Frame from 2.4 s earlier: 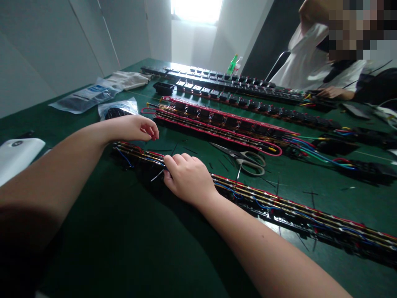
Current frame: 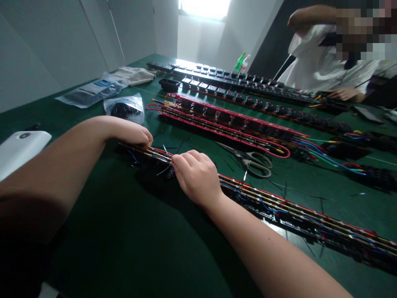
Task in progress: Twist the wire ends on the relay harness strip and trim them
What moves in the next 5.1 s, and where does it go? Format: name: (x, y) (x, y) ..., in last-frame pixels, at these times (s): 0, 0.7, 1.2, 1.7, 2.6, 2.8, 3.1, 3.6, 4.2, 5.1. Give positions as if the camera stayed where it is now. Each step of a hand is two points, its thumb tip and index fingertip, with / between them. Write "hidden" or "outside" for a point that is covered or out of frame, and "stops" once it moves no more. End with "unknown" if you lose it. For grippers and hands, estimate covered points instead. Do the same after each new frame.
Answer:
left hand: (143, 146)/(146, 152) (150, 144)/(149, 148) (149, 144)/(149, 146) (158, 141)/(152, 145) (157, 139)/(159, 142) (154, 142)/(161, 141) (154, 143)/(164, 142) (151, 144)/(159, 144) (151, 144)/(152, 144) (151, 143)/(155, 143)
right hand: (173, 163)/(173, 162) (170, 152)/(170, 155) (151, 146)/(153, 149) (151, 153)/(152, 156) (150, 151)/(151, 154) (149, 150)/(148, 152) (148, 148)/(147, 151) (151, 142)/(153, 147) (159, 140)/(157, 143) (158, 141)/(157, 143)

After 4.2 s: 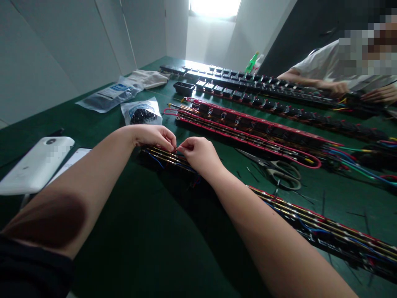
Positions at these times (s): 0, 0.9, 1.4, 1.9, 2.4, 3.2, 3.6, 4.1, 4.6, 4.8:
black-handled scissors: (273, 169) (273, 169) (273, 169) (273, 169) (273, 169) (273, 169) (273, 169) (273, 169) (266, 165) (278, 155)
left hand: (173, 153)/(172, 152) (172, 151)/(174, 150) (173, 150)/(176, 148) (175, 151)/(177, 150) (171, 152)/(174, 152) (170, 150)/(173, 148) (166, 149)/(173, 148) (176, 133)/(172, 134) (254, 224)/(245, 216) (250, 222)/(244, 217)
right hand: (180, 148)/(178, 150) (178, 150)/(178, 151) (177, 149)/(177, 149) (182, 147)/(181, 151) (184, 147)/(182, 150) (187, 141)/(185, 143) (187, 141)/(185, 141) (295, 124)/(276, 124) (278, 176)/(273, 173) (280, 166)/(286, 158)

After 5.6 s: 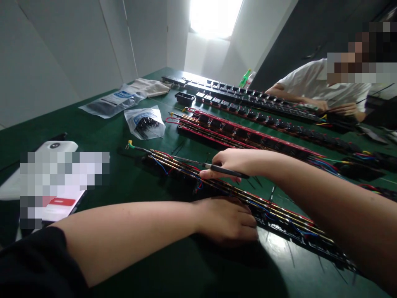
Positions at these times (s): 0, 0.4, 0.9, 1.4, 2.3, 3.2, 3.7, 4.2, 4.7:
black-handled scissors: (208, 167) (208, 167) (229, 173) (208, 169) (255, 184) (227, 185) (222, 183) (262, 189) (240, 217)
left hand: (245, 242)/(251, 235) (246, 225)/(231, 214) (222, 169)/(204, 172) (179, 149)/(178, 151) (205, 157)/(199, 159) (209, 163)/(206, 165) (209, 159)/(204, 161) (205, 164)/(185, 165) (189, 184)/(184, 184)
right hand: (199, 176)/(217, 177) (194, 175)/(211, 177) (205, 176)/(213, 177) (193, 178)/(209, 177) (242, 195)/(255, 191) (212, 192)/(237, 196) (216, 189)/(233, 192) (247, 206)/(267, 210) (227, 214)/(256, 247)

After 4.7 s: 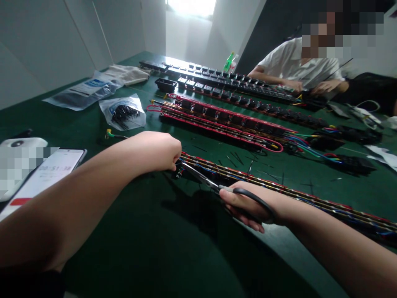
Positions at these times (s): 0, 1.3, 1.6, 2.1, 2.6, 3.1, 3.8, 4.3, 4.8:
black-handled scissors: (220, 190) (217, 191) (215, 191) (215, 188) (222, 198) (259, 210) (244, 182) (232, 178) (237, 174)
left hand: (173, 167)/(168, 168) (173, 165)/(167, 167) (172, 164)/(166, 167) (171, 164)/(165, 167) (172, 166)/(167, 171) (217, 170)/(221, 167) (220, 155)/(217, 156) (219, 155)/(218, 156) (218, 143)/(214, 144)
right hand: (207, 188)/(235, 214) (211, 189)/(230, 217) (210, 186)/(230, 217) (207, 187)/(228, 212) (208, 208)/(230, 216) (256, 219)/(266, 206) (235, 196)/(254, 184) (222, 190)/(242, 177) (229, 183)/(249, 179)

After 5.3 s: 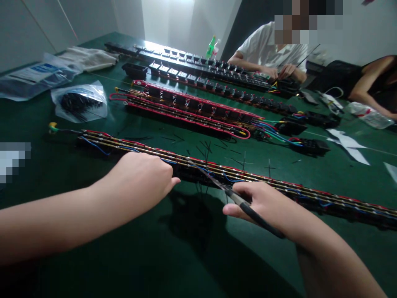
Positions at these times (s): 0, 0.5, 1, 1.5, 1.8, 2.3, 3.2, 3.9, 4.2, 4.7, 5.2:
black-handled scissors: (231, 194) (216, 195) (214, 194) (222, 200) (249, 166) (240, 176) (228, 176) (223, 176) (225, 170) (263, 181) (260, 186)
left hand: (176, 174)/(157, 180) (160, 180)/(160, 188) (158, 182)/(160, 190) (152, 192)/(156, 198) (189, 138)/(176, 141) (215, 151)/(208, 150) (210, 153)/(209, 155) (210, 153)/(211, 156) (212, 147)/(212, 150) (202, 132)/(195, 132) (201, 162)/(205, 166)
right hand: (212, 206)/(232, 207) (201, 207)/(218, 207) (199, 206)/(217, 206) (212, 216)/(234, 211) (235, 176)/(252, 176) (229, 185)/(247, 182) (219, 190)/(238, 179) (220, 185)/(234, 172) (231, 174)/(237, 174) (250, 193)/(270, 190) (250, 202)/(268, 196)

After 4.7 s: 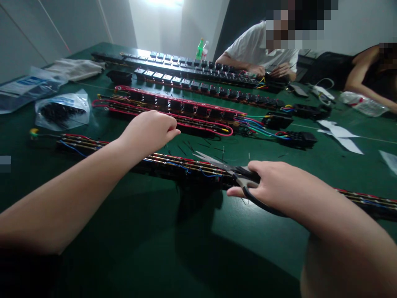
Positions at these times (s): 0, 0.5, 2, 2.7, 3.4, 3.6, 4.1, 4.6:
black-handled scissors: (239, 175) (235, 179) (202, 175) (201, 175) (205, 175) (226, 177) (236, 214) (232, 204)
left hand: (176, 130)/(172, 131) (178, 160)/(183, 164) (181, 161)/(180, 163) (182, 162)/(180, 165) (170, 130)/(167, 132) (172, 140)/(173, 142) (183, 192)/(178, 191) (183, 186)/(180, 193)
right hand: (224, 187)/(247, 183) (224, 196)/(245, 190) (201, 187)/(212, 173) (209, 181)/(211, 174) (201, 190)/(220, 176) (214, 197)/(237, 180) (223, 231)/(241, 226) (215, 217)/(237, 219)

